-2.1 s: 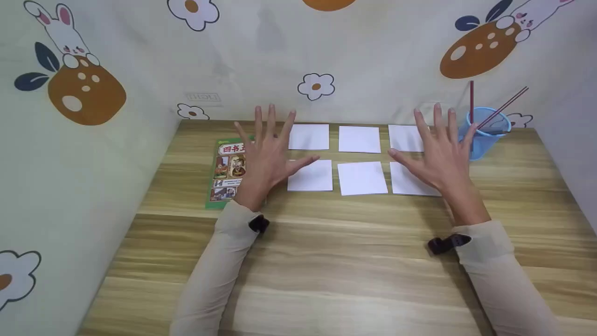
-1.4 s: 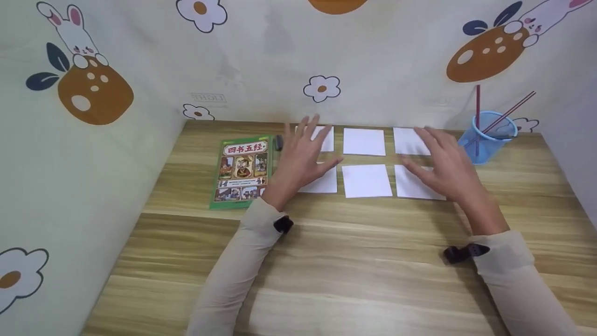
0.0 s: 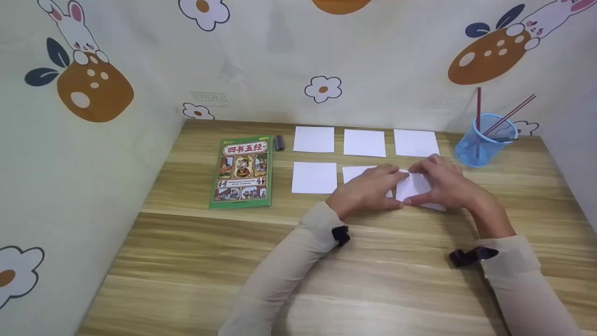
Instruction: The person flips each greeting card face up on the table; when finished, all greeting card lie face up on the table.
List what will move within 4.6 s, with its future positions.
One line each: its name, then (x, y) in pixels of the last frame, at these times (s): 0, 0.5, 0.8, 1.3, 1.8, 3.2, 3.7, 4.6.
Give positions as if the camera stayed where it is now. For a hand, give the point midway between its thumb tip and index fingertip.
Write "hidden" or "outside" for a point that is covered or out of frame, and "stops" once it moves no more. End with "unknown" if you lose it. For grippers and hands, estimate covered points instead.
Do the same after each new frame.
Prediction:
sunflower greeting card: (421, 190) (423, 187) (425, 173) (406, 144) (419, 167) (420, 179) (428, 177) (428, 177)
left hand: (402, 193) (409, 180) (410, 163) (392, 140) (398, 160) (357, 184) (350, 185) (351, 184)
right hand: (404, 189) (406, 179) (414, 161) (414, 156) (420, 157) (398, 170) (372, 176) (369, 180)

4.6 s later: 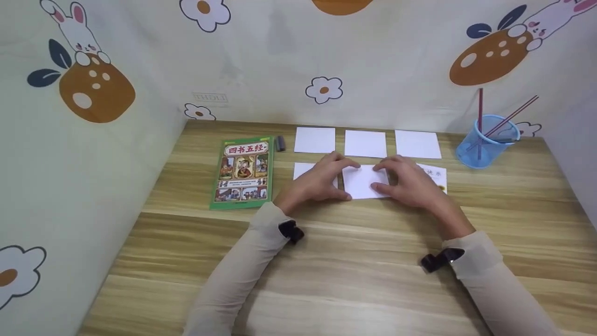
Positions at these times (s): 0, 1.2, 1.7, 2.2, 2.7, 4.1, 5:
plum blossom greeting card: (308, 175) (308, 175) (308, 175) (308, 175) (308, 175) (315, 180) (320, 171)
left hand: (352, 185) (358, 157) (353, 159) (352, 175) (347, 176) (308, 180) (323, 157)
right hand: (369, 181) (372, 168) (369, 176) (370, 181) (370, 185) (318, 199) (313, 177)

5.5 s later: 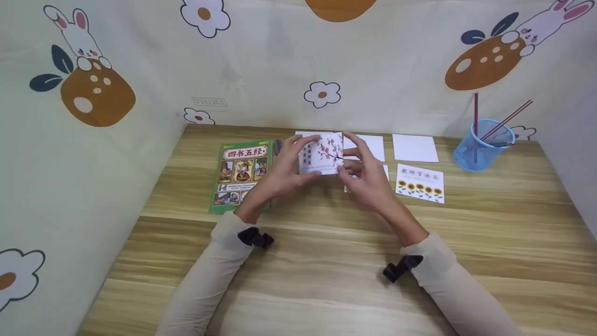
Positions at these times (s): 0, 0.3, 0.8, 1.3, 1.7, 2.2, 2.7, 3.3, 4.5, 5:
plum blossom greeting card: (321, 153) (317, 162) (315, 177) stops
left hand: (315, 159) (306, 164) (303, 176) (302, 181) (302, 182) (299, 179) (312, 168) (371, 165) (418, 156) (417, 154)
right hand: (334, 157) (331, 166) (322, 187) (322, 192) (322, 193) (319, 195) (360, 173) (417, 167) (422, 164) (425, 162)

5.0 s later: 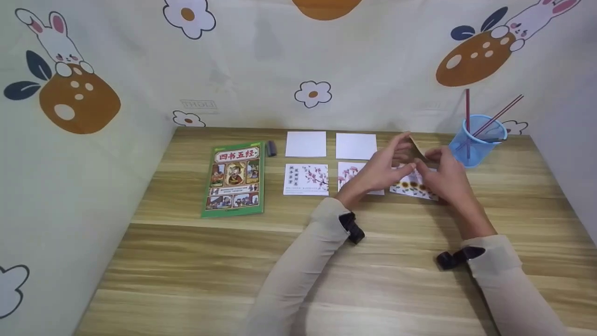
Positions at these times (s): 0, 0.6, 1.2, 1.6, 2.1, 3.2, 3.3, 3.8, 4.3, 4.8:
left hand: (410, 152) (405, 154) (399, 159) (400, 162) (407, 185) (350, 164) (345, 162) (345, 162) (347, 164) (344, 159)
right hand: (419, 160) (425, 148) (425, 145) (417, 157) (411, 166) (400, 157) (389, 157) (361, 163) stops

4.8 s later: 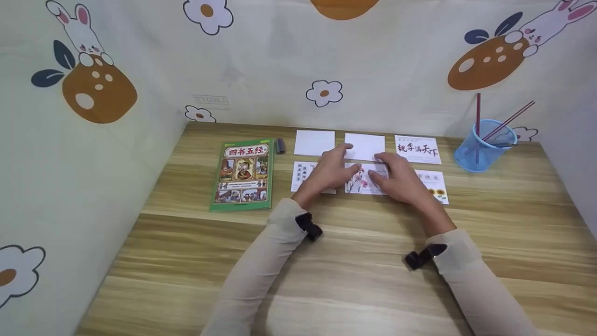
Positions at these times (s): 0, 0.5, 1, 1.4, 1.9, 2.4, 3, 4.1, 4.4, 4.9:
calligraphy greeting card 老师您辛苦了: (365, 147) (366, 147) (369, 137) (375, 132) (369, 143) stops
left hand: (353, 158) (351, 152) (356, 144) (362, 145) (355, 151) (353, 151) (360, 163) (341, 163) (310, 155) (306, 154)
right hand: (369, 167) (368, 167) (368, 169) (366, 158) (363, 157) (377, 157) (372, 167) (368, 170) (352, 167) (319, 166)

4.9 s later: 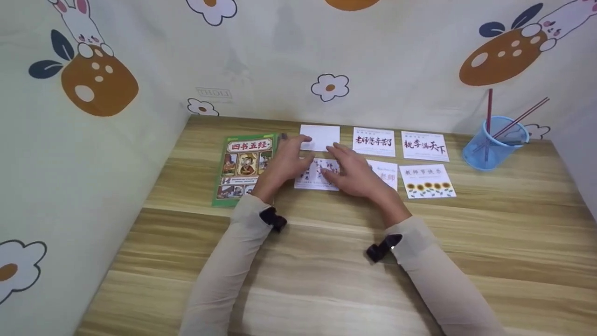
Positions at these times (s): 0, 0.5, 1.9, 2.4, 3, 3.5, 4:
calligraphy greeting card 师恩难忘: (320, 138) (320, 139) (339, 122) (331, 121) (325, 135) (324, 134) (327, 138)
left hand: (310, 149) (310, 146) (328, 147) (319, 146) (316, 147) (318, 151) (327, 165)
right hand: (323, 162) (323, 166) (341, 137) (340, 140) (334, 153) (328, 165) (329, 164)

